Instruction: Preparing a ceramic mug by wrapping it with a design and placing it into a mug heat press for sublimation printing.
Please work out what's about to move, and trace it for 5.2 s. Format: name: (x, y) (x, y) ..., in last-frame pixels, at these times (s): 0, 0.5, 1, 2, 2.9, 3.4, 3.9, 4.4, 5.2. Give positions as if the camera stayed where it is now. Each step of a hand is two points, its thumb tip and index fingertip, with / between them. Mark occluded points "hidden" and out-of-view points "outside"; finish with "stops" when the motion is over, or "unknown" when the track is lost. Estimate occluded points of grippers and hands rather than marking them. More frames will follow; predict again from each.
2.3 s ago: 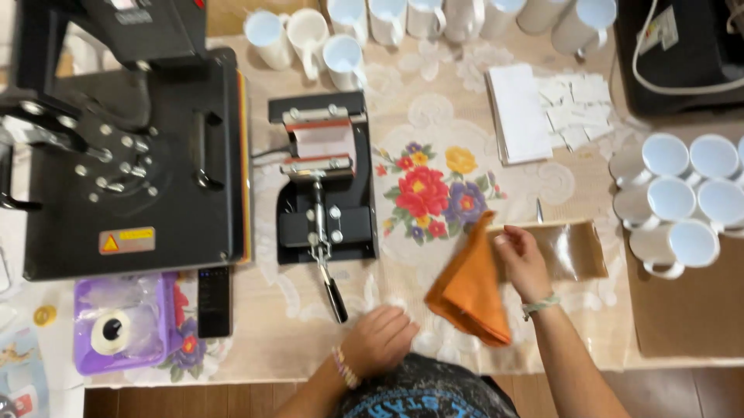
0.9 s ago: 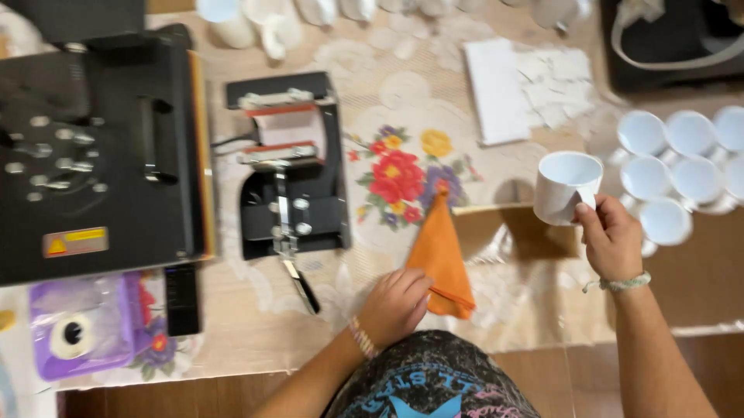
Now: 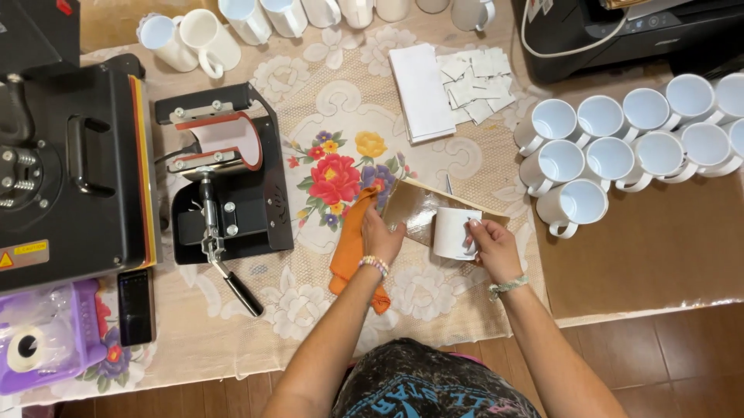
white ceramic mug: (456, 233) (457, 231) (397, 241) (325, 263) (301, 292) (326, 262) (313, 292) (302, 300) (348, 253)
brown heat-resistant wrap sheet: (428, 215) (433, 215) (376, 244) (312, 285) (293, 325) (273, 291) (272, 283) (270, 310) (338, 270)
left hand: (404, 226)/(377, 203) (412, 215)/(408, 207) (385, 252)/(376, 250) (321, 273)/(330, 237) (245, 303)/(294, 254) (284, 298)/(288, 287) (291, 290)/(291, 280) (266, 318)/(261, 269) (324, 263)/(312, 235)
right hand: (473, 220)/(467, 225) (482, 218)/(473, 224) (407, 228)/(401, 236) (340, 272)/(349, 254) (340, 303)/(342, 283) (355, 295)/(367, 279) (324, 330)/(318, 314) (331, 318)/(324, 301) (366, 272)/(363, 256)

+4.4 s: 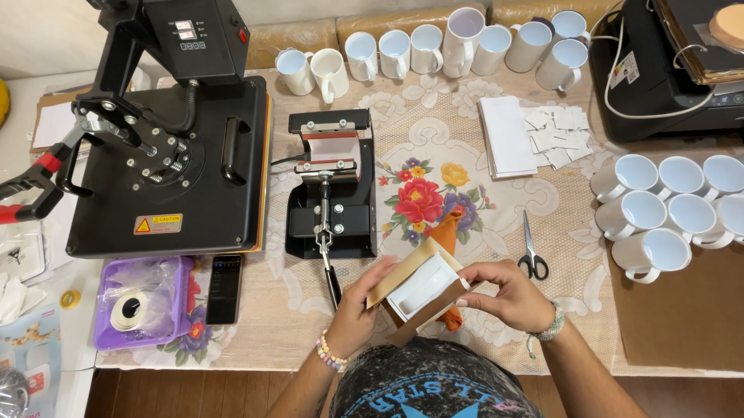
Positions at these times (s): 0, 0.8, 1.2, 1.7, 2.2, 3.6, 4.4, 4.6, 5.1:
white ceramic mug: (423, 287) (435, 263) (441, 271) (441, 283) (438, 271) (418, 255) stops
brown heat-resistant wrap sheet: (414, 283) (432, 276) (441, 298) (438, 272) (429, 279) (418, 278) (441, 249) stops
left hand: (375, 303)/(387, 255) (408, 271)/(402, 243) (411, 257)/(410, 239) (429, 269)/(424, 270) (418, 266)/(429, 241) (427, 282)/(414, 235) (434, 287)/(373, 218) (437, 293)/(386, 219) (444, 296)/(439, 255)
right hand: (457, 302)/(449, 287) (452, 283)/(449, 268) (454, 285)/(452, 276) (455, 289)/(448, 281) (462, 272)/(452, 258) (445, 279)/(452, 262) (453, 285)/(452, 273) (455, 286)/(458, 278) (457, 281)/(461, 269)

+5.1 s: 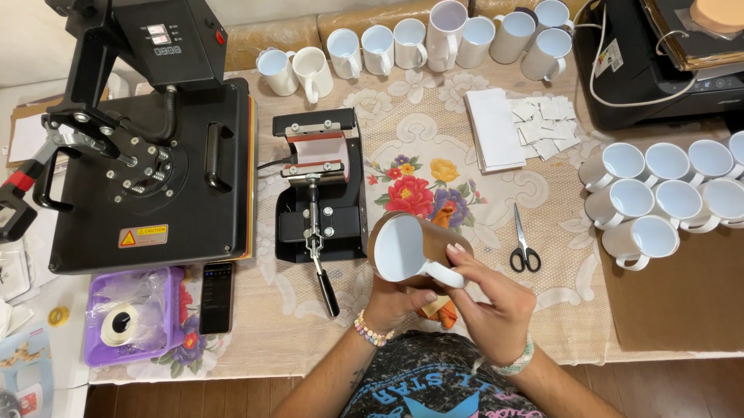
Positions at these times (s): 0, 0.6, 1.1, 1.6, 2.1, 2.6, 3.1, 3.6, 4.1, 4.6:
white ceramic mug: (412, 251) (402, 268) (399, 266) (414, 272) (420, 265) (405, 242) (409, 236) (417, 255) (418, 258) (435, 239)
brown heat-resistant wrap sheet: (434, 246) (426, 260) (397, 268) (409, 277) (423, 270) (403, 258) (410, 264) (426, 242) (445, 244) (435, 259)
left hand: (436, 294)/(430, 252) (423, 315)/(446, 275) (379, 288)/(426, 233) (394, 289)/(431, 248) (418, 286)/(415, 232) (423, 269)/(378, 212) (440, 270)/(367, 212) (439, 299)/(402, 213) (446, 298)/(403, 212) (446, 290)/(409, 213)
right hand: (449, 279)/(451, 267) (438, 298)/(447, 277) (420, 342)/(442, 272) (439, 319)/(440, 306) (445, 318)/(438, 309) (426, 298)/(439, 275) (441, 271)/(456, 250) (457, 281)/(470, 259) (468, 279)/(476, 262) (463, 257)/(480, 234)

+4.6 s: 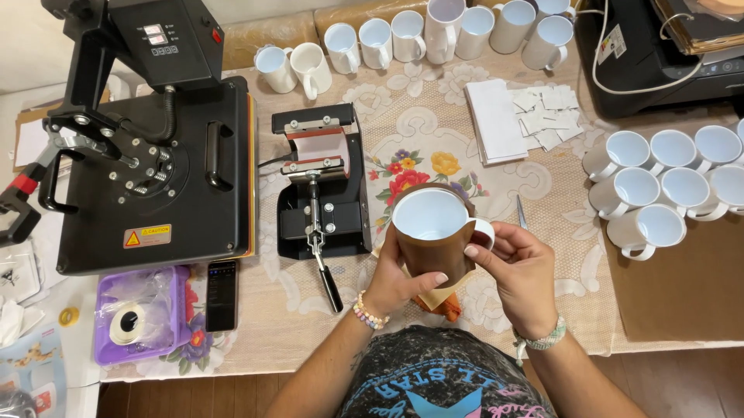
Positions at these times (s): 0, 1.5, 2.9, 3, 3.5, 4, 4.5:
white ceramic mug: (434, 233) (443, 239) (411, 272) (408, 274) (402, 283) (380, 273) (377, 232)
brown heat-resistant wrap sheet: (434, 253) (444, 247) (436, 253) (432, 255) (422, 267) (377, 268) (378, 223)
left hand: (446, 283)/(408, 208) (438, 274)/(405, 214) (428, 318)/(388, 233) (422, 315)/(384, 234) (400, 291)/(382, 235) (400, 292)/(379, 224) (410, 274)/(386, 222)
right hand: (462, 250)/(478, 227) (469, 254)/(482, 234) (460, 294)/(466, 292) (458, 294)/(464, 292) (453, 305)/(454, 304) (392, 320)/(391, 309) (397, 255)/(392, 237)

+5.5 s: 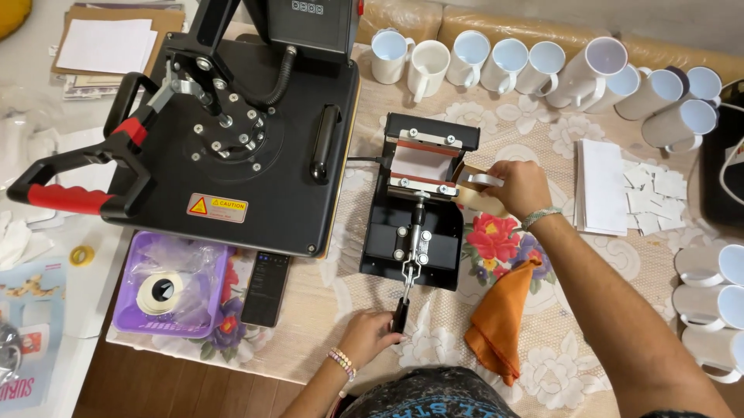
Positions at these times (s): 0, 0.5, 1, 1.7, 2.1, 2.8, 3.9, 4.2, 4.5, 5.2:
white ceramic mug: (479, 186) (463, 179) (439, 169) (414, 164) (426, 155) stops
brown heat-resistant wrap sheet: (477, 195) (460, 188) (429, 173) (403, 172) (414, 158) stops
black-handled mug press lever: (400, 316) (401, 311) (407, 310) (396, 344) (419, 312) (431, 193) stops
left hand: (405, 340)/(390, 334) (369, 335)/(409, 321) (381, 327)/(413, 325) (418, 361)/(406, 346) (450, 304)/(421, 305) (442, 194)/(433, 223) (355, 147)/(331, 114) (320, 303)/(285, 286) (296, 301)/(245, 277) (289, 296)/(266, 268)
right hand: (482, 192)/(487, 182) (469, 190)/(475, 177) (448, 173)/(445, 158) (428, 168)/(420, 151) (485, 174)/(487, 157) (480, 286)/(495, 269) stops

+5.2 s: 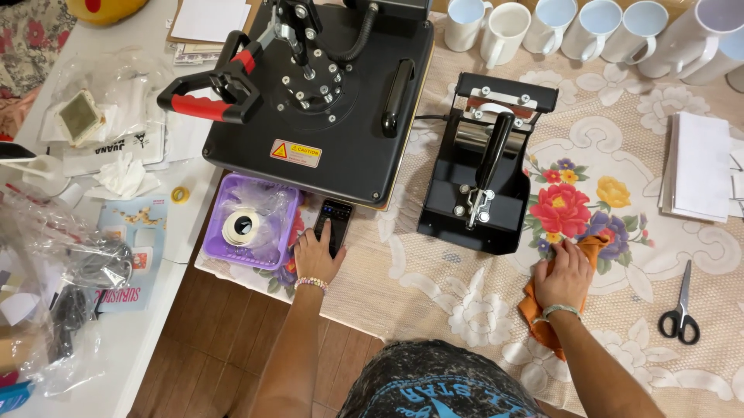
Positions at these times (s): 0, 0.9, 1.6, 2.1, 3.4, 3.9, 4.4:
black smartphone: (331, 228) (352, 257) (412, 255) (425, 238) (458, 241) stops
left hand: (346, 249)/(327, 220) (367, 282)/(331, 250) (383, 258)/(388, 243) (394, 252)/(396, 218) (439, 273)/(431, 191) (438, 278)/(426, 195) (441, 280)/(430, 194)
right hand: (543, 259)/(555, 244) (510, 256)/(541, 240) (427, 272)/(419, 235) (410, 295)/(436, 218) (454, 289)/(470, 230) (455, 282)/(466, 232) (470, 279)/(467, 235)

